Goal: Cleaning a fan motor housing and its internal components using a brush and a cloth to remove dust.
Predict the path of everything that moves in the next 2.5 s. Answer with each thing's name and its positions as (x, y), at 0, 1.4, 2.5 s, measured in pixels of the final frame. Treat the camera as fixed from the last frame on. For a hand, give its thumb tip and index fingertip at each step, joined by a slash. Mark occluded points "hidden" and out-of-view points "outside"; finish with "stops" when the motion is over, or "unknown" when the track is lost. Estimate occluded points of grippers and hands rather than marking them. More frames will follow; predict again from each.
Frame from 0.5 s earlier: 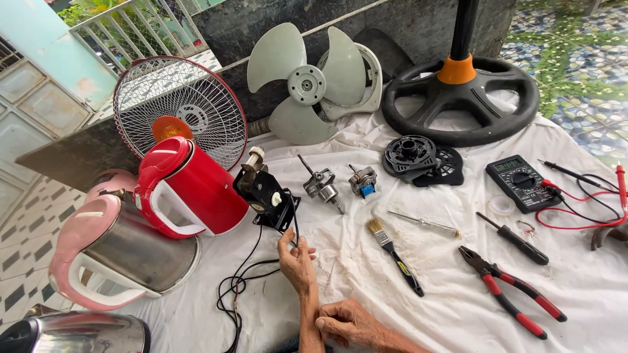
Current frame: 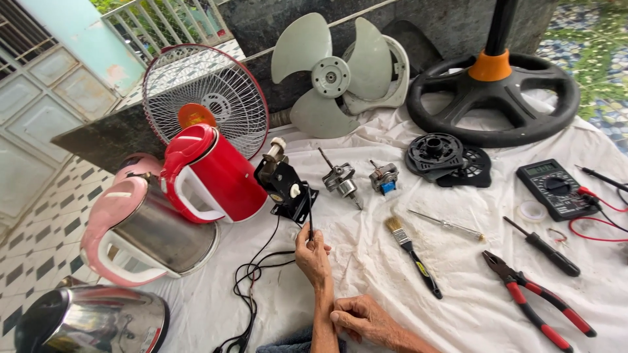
paintbrush with black handle: (413, 257) (415, 254) (463, 221)
left hand: (315, 231)/(309, 222) (297, 236)/(297, 229) (301, 235)/(302, 227)
right hand: (331, 313)/(344, 330) (401, 265)/(413, 251) (472, 175)/(472, 171)

